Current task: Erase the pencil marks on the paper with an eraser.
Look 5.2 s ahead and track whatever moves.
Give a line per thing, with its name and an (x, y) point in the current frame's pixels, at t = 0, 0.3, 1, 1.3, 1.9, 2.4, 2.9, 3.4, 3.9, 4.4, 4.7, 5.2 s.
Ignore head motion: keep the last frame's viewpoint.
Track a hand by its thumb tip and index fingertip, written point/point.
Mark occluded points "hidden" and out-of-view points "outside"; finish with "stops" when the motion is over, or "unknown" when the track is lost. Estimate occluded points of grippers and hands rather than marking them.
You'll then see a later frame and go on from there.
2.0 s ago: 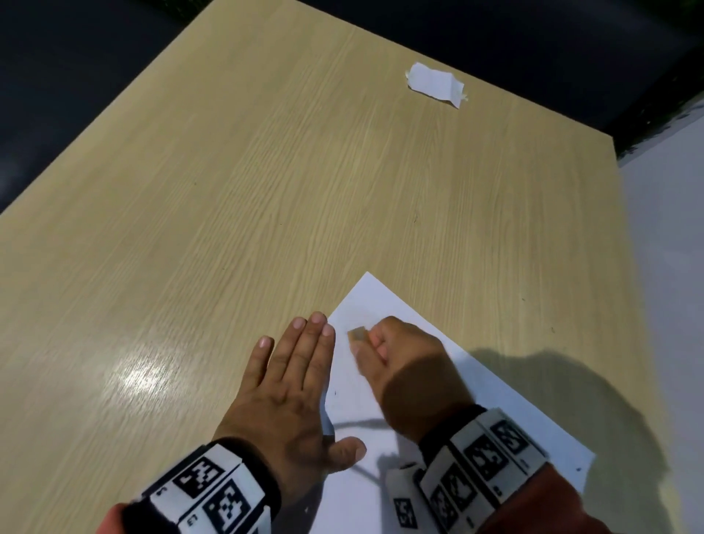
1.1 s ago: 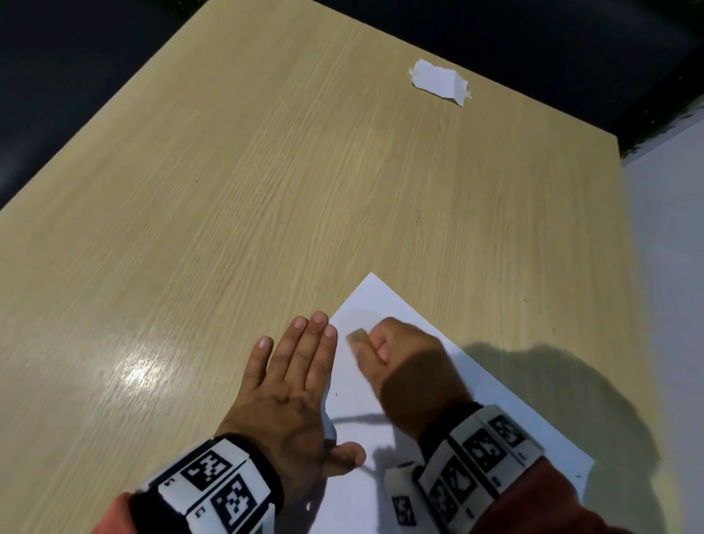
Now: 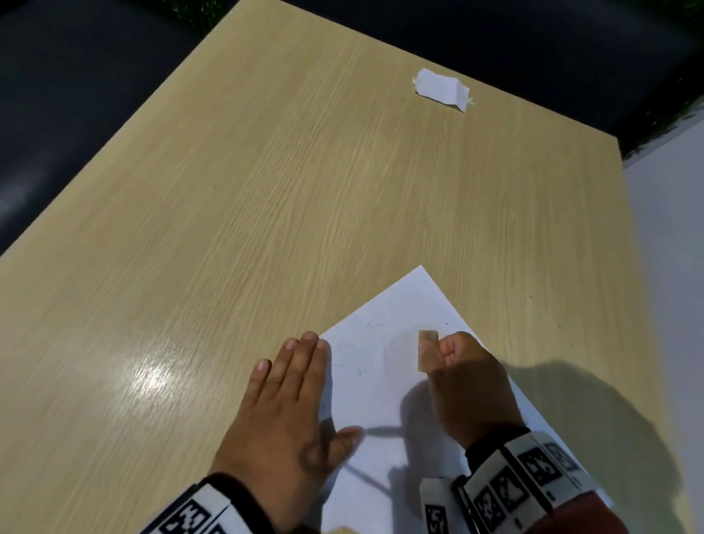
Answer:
large white sheet of paper: (418, 424) (452, 411) (416, 433) (426, 422) (413, 429) (412, 432) (440, 407) (442, 402) (397, 433) (433, 405) (389, 426) (464, 373)
small orange-brown eraser: (427, 344) (338, 362) (388, 357) (397, 329) (353, 338) (378, 345) (318, 362) (326, 358) (354, 333) (311, 369) (381, 359) (369, 366)
left hand: (354, 425)/(316, 357) (361, 433)/(315, 360) (358, 438)/(313, 358) (358, 439)/(313, 357) (360, 445)/(316, 359) (361, 440)/(317, 362) (349, 446)/(285, 362) (353, 445)/(288, 338) (353, 446)/(287, 340) (355, 446)/(289, 340) (352, 450)/(289, 337) (309, 464)/(310, 392)
right hand: (430, 337)/(436, 363) (330, 361)/(352, 384) (382, 344)/(411, 377) (393, 315)/(413, 344) (355, 322)/(383, 349) (374, 337)/(397, 368) (315, 352)/(340, 376) (322, 343)/(348, 368) (350, 322)/(377, 355) (309, 357)/(340, 386) (378, 355)/(392, 380) (365, 359)/(384, 381)

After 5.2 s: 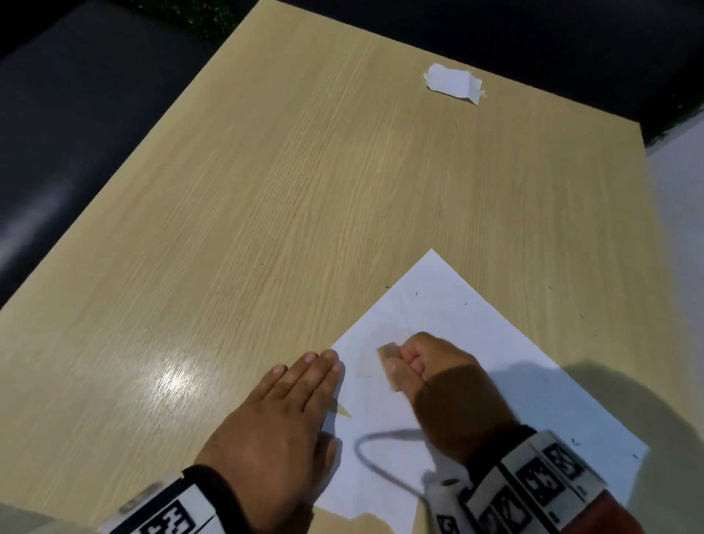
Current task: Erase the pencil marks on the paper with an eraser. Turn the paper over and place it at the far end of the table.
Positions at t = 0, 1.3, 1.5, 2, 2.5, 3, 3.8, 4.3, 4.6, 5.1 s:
large white sheet of paper: (484, 363) (473, 393) (481, 390) (493, 381) (476, 387) (452, 385) (501, 370) (457, 344) (441, 337) (467, 323)
small orange-brown eraser: (388, 358) (367, 363) (374, 357) (399, 352) (372, 354) (441, 327) (415, 352) (452, 364) (482, 363) (413, 343)
left hand: (332, 453)/(331, 384) (336, 447)/(332, 378) (334, 444)/(332, 380) (324, 437)/(334, 380) (306, 442)/(331, 394) (309, 447)/(333, 400) (305, 436)/(332, 390) (303, 444)/(325, 392) (299, 438)/(292, 417) (382, 309)/(393, 284)
right hand: (385, 350)/(404, 372) (364, 350)/(386, 383) (377, 343)/(391, 371) (398, 341)/(424, 378) (372, 344)/(396, 376) (429, 360)/(443, 362) (410, 340)/(431, 379) (448, 354)/(468, 400) (480, 359)/(488, 373) (404, 340)/(399, 337)

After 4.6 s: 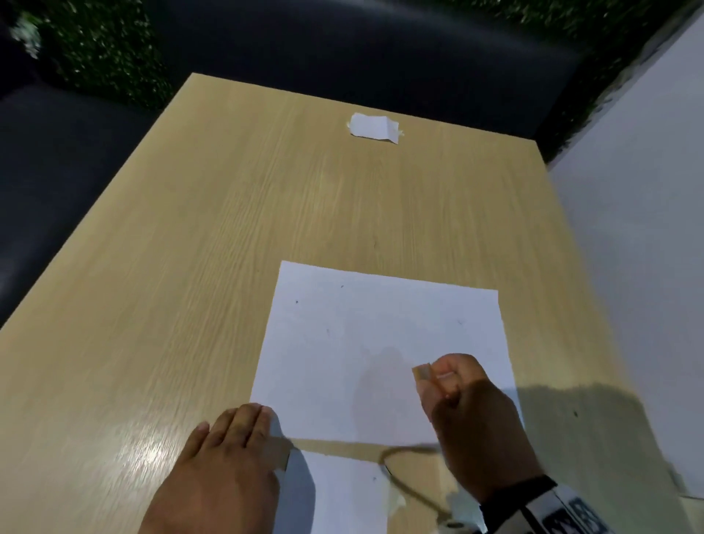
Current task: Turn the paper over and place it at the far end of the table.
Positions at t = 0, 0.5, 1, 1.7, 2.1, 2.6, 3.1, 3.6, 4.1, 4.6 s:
large white sheet of paper: (385, 358) (392, 343) (392, 343) (372, 349) (363, 348) (363, 350) (360, 353) (379, 358) stops
small orange-brown eraser: (422, 374) (375, 369) (494, 355) (451, 284) (455, 280) (460, 281) (476, 285) (459, 320) hidden hidden
left hand: (263, 482)/(259, 463) (324, 342)/(333, 317) (256, 344)/(256, 318) (404, 455)/(400, 393) (414, 460)/(403, 395) (410, 436)/(407, 400) (415, 444)/(413, 392) (320, 344)/(329, 343) (297, 284)/(265, 266) (302, 287)/(274, 263)
right hand: (419, 371)/(429, 382) (349, 367)/(346, 365) (468, 352)/(471, 358) (442, 293)/(443, 293) (452, 286)/(458, 290) (455, 287)/(463, 298) (473, 282)/(478, 295) (444, 331)/(450, 329) (439, 336)/(431, 340) (519, 359)/(528, 344)

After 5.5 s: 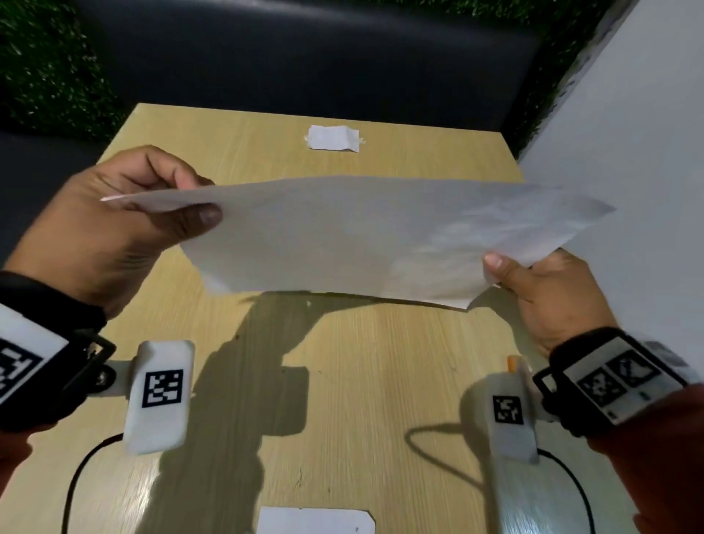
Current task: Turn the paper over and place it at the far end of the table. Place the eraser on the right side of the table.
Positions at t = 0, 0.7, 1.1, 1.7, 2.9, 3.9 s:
large white sheet of paper: (352, 237) (349, 255) (345, 257) hidden hidden (258, 230)
left hand: (223, 211)/(200, 195) (208, 218)/(202, 192) (225, 236)/(218, 227) unknown
right hand: (486, 255)/(486, 256) (469, 273)/(472, 278) (471, 269)/(469, 278) unknown

